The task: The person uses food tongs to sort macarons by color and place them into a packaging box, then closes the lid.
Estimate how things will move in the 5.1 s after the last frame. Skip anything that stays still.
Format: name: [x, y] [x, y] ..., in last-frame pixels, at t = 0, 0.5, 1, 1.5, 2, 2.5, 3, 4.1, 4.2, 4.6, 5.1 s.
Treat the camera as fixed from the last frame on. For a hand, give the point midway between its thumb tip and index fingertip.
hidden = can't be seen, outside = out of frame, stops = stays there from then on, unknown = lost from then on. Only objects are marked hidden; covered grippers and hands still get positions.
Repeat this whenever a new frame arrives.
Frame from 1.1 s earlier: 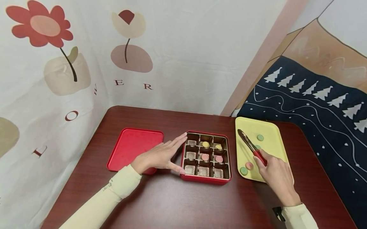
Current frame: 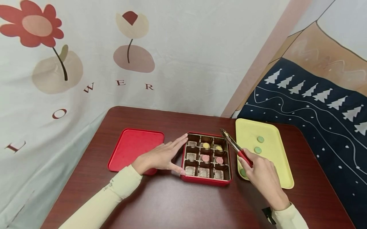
metal tongs with red handles: [237, 148] [229, 147] [220, 146] [211, 148] [206, 150] [205, 149] [208, 152] [239, 151] [242, 151] [249, 154] [259, 158]
yellow macaron: [225, 134] [217, 134] [208, 134] [199, 136] [195, 138] [194, 140] [194, 143] stops
right hand: [235, 156] [228, 154] [220, 152] [212, 153] [208, 155] [206, 155] [210, 158] [240, 159] [243, 158] [248, 161] [258, 168]

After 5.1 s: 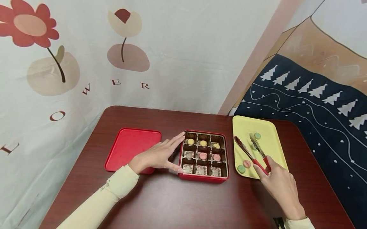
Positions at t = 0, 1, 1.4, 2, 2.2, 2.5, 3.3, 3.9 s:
metal tongs with red handles: [255, 155] [265, 161] [265, 161] [265, 162] [266, 162] [267, 162] [258, 160] [233, 166]
green macaron: [253, 147] [253, 147] [253, 147] [255, 147] [256, 148] [257, 148] [236, 148] [217, 148]
right hand: [255, 164] [265, 171] [265, 172] [264, 175] [264, 172] [266, 170] [257, 168] [231, 174]

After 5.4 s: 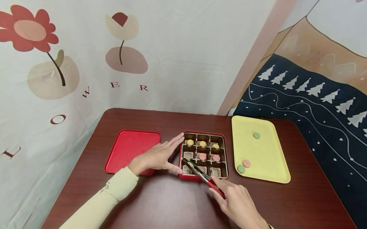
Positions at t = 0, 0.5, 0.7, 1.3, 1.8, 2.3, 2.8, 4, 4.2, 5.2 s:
metal tongs with red handles: [204, 177] [204, 177] [204, 177] [208, 177] [235, 169] [254, 170] [260, 173] [265, 180] [265, 181] [257, 170]
pink macaron: [246, 163] [246, 163] [246, 163] [246, 163] [246, 163] [246, 163] [246, 163] [252, 162] [252, 163] [230, 151]
right hand: [205, 185] [205, 185] [205, 185] [212, 186] [237, 177] [254, 177] [260, 180] [264, 186] [264, 186] [256, 178]

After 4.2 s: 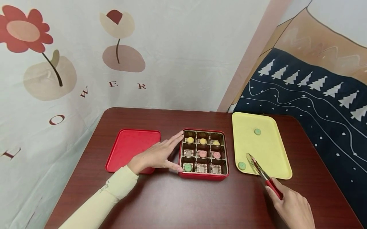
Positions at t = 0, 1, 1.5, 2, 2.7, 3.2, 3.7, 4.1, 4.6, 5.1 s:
metal tongs with red handles: [266, 177] [258, 167] [235, 160] [216, 159] [205, 163] [203, 162] [203, 162] [205, 163] [217, 156] [237, 152]
pink macaron: [252, 160] [230, 148] [219, 142] [199, 143] [190, 150] [189, 150] [188, 154] stops
right hand: [265, 183] [257, 175] [234, 168] [216, 165] [205, 168] [203, 169] [204, 169] [207, 168] [219, 165] [235, 163]

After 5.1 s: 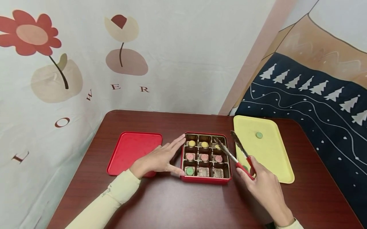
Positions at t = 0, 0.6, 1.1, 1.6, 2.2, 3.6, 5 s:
metal tongs with red handles: [239, 155] [259, 152] [267, 150] [269, 151] [269, 152] [267, 153] [239, 167]
right hand: [238, 166] [258, 162] [268, 161] [268, 162] [268, 160] [265, 160] [238, 175]

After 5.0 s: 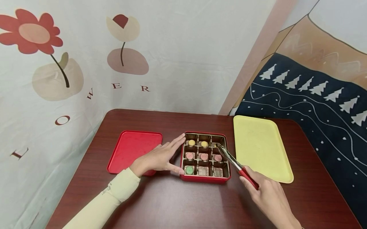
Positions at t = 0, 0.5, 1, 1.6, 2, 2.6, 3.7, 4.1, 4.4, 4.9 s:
metal tongs with red handles: [238, 167] [229, 173] [222, 181] [221, 181] [221, 180] [230, 179] [264, 181] [266, 184] [265, 185] [264, 186]
green macaron: hidden [211, 155] [204, 163] [203, 169] stops
right hand: [237, 174] [229, 182] [222, 189] [221, 190] [222, 190] [232, 188] [264, 189] [265, 192] [264, 192] [262, 193]

